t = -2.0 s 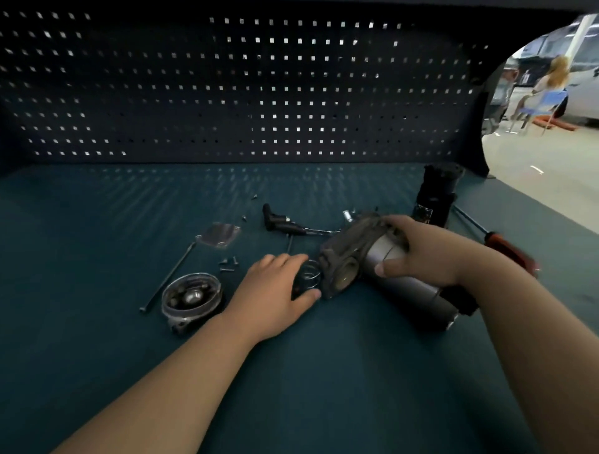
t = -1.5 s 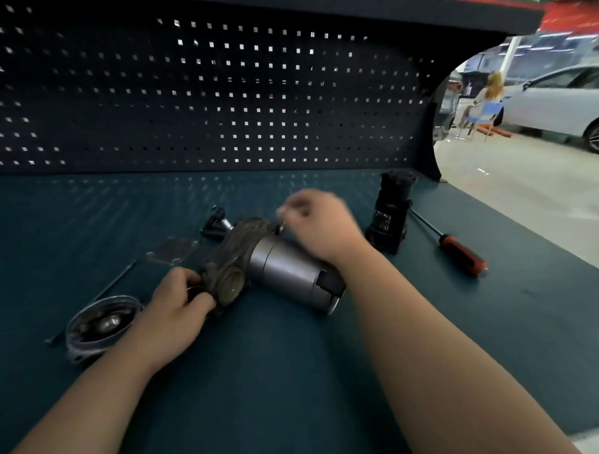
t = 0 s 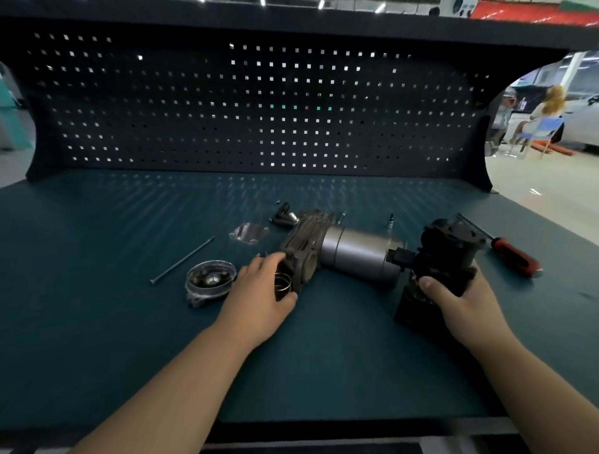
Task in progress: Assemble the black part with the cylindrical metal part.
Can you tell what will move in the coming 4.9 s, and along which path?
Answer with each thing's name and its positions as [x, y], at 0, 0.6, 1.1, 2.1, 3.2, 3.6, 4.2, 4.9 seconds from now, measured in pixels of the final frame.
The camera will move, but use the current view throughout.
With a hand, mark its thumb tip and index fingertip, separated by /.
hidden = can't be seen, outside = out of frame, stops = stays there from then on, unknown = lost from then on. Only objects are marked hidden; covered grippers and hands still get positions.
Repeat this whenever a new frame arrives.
gray cylindrical metal motor assembly: [342, 250] [342, 250] [342, 250] [342, 250] [342, 250] [342, 250] [366, 232] [346, 209]
black plastic canister housing: [440, 274] [376, 304] [327, 263] [391, 242] [362, 255] [358, 244] [440, 234] [421, 241]
metal coil spring: [282, 284] [275, 282] [273, 279] [274, 276] [259, 281] stops
left hand: [298, 290]/[284, 248] [286, 289]/[275, 247] [281, 287]/[270, 249] [282, 281]/[272, 251] [374, 291]/[340, 233] [350, 273]/[320, 239] [372, 257]/[370, 212] [371, 208]/[347, 160]
right hand: [418, 280]/[435, 265] [346, 343]/[368, 301] [312, 284]/[325, 252] [379, 237]/[377, 235] [375, 226]/[329, 241] [378, 226]/[332, 238] [439, 217]/[418, 219] [421, 221]/[407, 229]

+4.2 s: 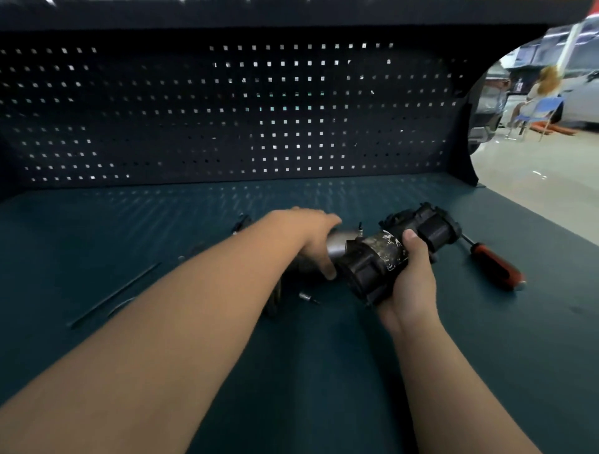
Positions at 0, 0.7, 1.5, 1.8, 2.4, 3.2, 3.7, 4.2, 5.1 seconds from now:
gray cylindrical metal motor assembly: [323, 249] [281, 231] [198, 263] [196, 272] [175, 283] [271, 265] [265, 249] [274, 249] [276, 247]
black plastic canister housing: [398, 251] [381, 259] [341, 266] [357, 260] [355, 267] stops
metal coil spring: [192, 318] [192, 318] hidden hidden hidden hidden [165, 322] [179, 312] [251, 317]
left hand: [330, 277]/[331, 223] [315, 226]/[284, 172] [252, 249]/[185, 197] [253, 267]/[182, 205] [237, 279]/[148, 230] [234, 289]/[222, 236] [196, 321]/[186, 300] [203, 312]/[193, 284] [268, 324]/[270, 290]
right hand: [395, 232]/[377, 232] [375, 237]/[366, 244] [337, 253]/[346, 248] [349, 247]/[374, 231] [339, 246]/[414, 201] [248, 298]/[289, 229] [245, 271]/[290, 217] [251, 269]/[297, 218] [250, 266]/[299, 229]

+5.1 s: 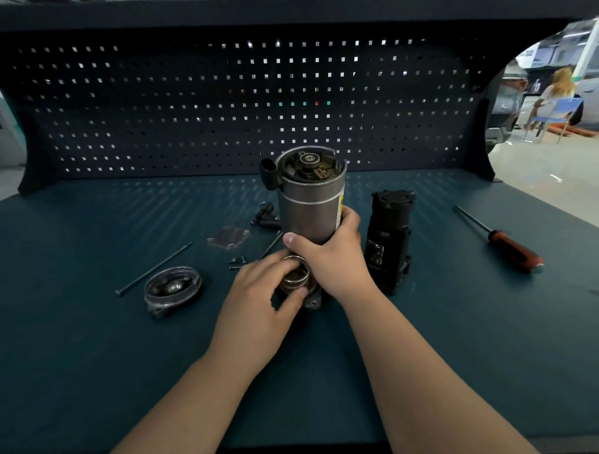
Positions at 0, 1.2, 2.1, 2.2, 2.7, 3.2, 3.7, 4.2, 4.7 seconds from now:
gray cylindrical metal motor assembly: [311, 219] [315, 220] [285, 227] [282, 228] [290, 229] [283, 223] [284, 225] stops
black plastic canister housing: [389, 240] [389, 240] [389, 240] [389, 240] [384, 238] [420, 214] [399, 210] [359, 212] [405, 221]
metal coil spring: [295, 272] [315, 273] [315, 273] [320, 264] [311, 275] stops
left hand: [300, 292]/[301, 261] [324, 299]/[302, 244] [315, 206]/[276, 161] [313, 203]/[274, 163] [328, 214]/[277, 170] [311, 213]/[266, 166] [312, 220]/[269, 168] [300, 227]/[278, 182] [293, 226]/[281, 194]
right hand: [284, 238]/[327, 208] [299, 233]/[327, 207] [324, 238]/[325, 223] [308, 264]/[308, 236] [370, 223]/[413, 208] [424, 193]/[403, 198] [394, 196]/[383, 195] [344, 217]/[349, 201] [435, 200]/[400, 200]

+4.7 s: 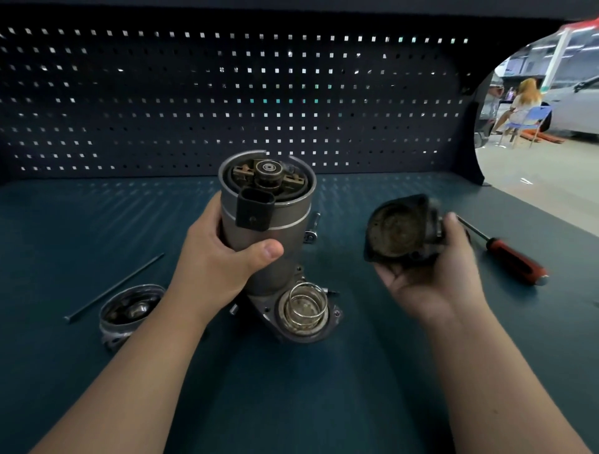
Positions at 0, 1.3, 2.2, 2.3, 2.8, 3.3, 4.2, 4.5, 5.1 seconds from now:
gray cylindrical metal motor assembly: [271, 243] [269, 241] [270, 237] [270, 236] [270, 238] [268, 242] [271, 231] [261, 226] [258, 230]
black plastic canister housing: [407, 231] [376, 246] [373, 249] [371, 244] [358, 242] [395, 234] [325, 253] [299, 245] [302, 278]
left hand: [281, 241]/[266, 201] [269, 217]/[264, 206] [267, 212]/[262, 191] [267, 211]/[262, 192] [265, 212]/[262, 193] [268, 225]/[262, 203] [285, 210]/[254, 185] [263, 199]/[248, 188] [262, 194]/[254, 194]
right hand: [440, 208]/[400, 207] [400, 221]/[364, 229] [407, 219]/[359, 220] [407, 217]/[362, 219] [385, 221]/[355, 217] [388, 207]/[401, 199] [319, 237]/[347, 210] [305, 227]/[324, 196] [299, 240]/[327, 204]

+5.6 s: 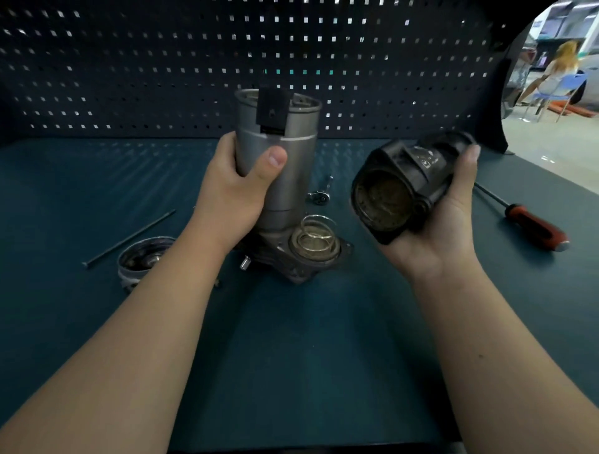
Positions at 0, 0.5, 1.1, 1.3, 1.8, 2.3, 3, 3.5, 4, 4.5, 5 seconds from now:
gray cylindrical metal motor assembly: [279, 180] [284, 190] [284, 188] [284, 189] [285, 188] [281, 191] [280, 191] [275, 184] [275, 182] [255, 160] [228, 189]
black plastic canister housing: [409, 183] [399, 187] [389, 171] [405, 183] [397, 207] [396, 189] [380, 184] [354, 192] [345, 199] [308, 182] [270, 179]
left hand: [283, 148]/[269, 136] [293, 173]/[268, 138] [294, 173]/[269, 138] [295, 173]/[269, 142] [294, 171]/[268, 141] [290, 185]/[269, 144] [289, 183]/[267, 145] [295, 175]/[268, 140] [288, 168]/[268, 139] [267, 133]/[277, 140] [230, 162]/[248, 151]
right hand: [464, 147]/[394, 145] [374, 184]/[424, 140] [348, 197]/[445, 118] [387, 168]/[455, 141] [421, 174]/[382, 179] [413, 153]/[379, 166] [352, 184]/[381, 158] [305, 223]/[351, 165] [292, 243]/[347, 173] [287, 216]/[300, 162] [228, 225]/[285, 178]

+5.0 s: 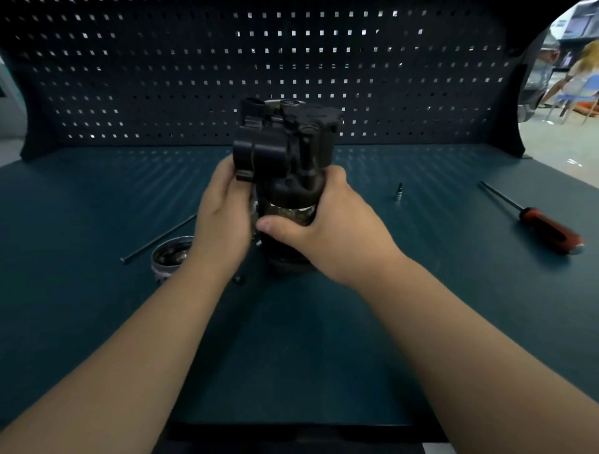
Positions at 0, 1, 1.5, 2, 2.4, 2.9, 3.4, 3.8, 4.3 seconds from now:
gray cylindrical metal motor assembly: [253, 192] [267, 182] [268, 183] [268, 184] [270, 180] [264, 179] [267, 179] [263, 180] [276, 177]
black plastic canister housing: [290, 183] [207, 195] [203, 194] [207, 193] [203, 186] [199, 184] [205, 188] [203, 190] [221, 195]
left hand: [255, 168]/[271, 158] [220, 204]/[215, 177] [236, 220]/[209, 180] [238, 225]/[212, 184] [230, 218]/[213, 178] [223, 214]/[211, 179] [233, 223]/[219, 179] [235, 225]/[212, 180] [250, 238]/[250, 208]
right hand: [253, 224]/[303, 182] [267, 133]/[269, 140] [266, 134]/[273, 150] [271, 140]/[275, 145] [255, 189]/[283, 143] [256, 190]/[278, 144] [255, 191]/[277, 145] [251, 186]/[273, 142] [261, 195]/[277, 149]

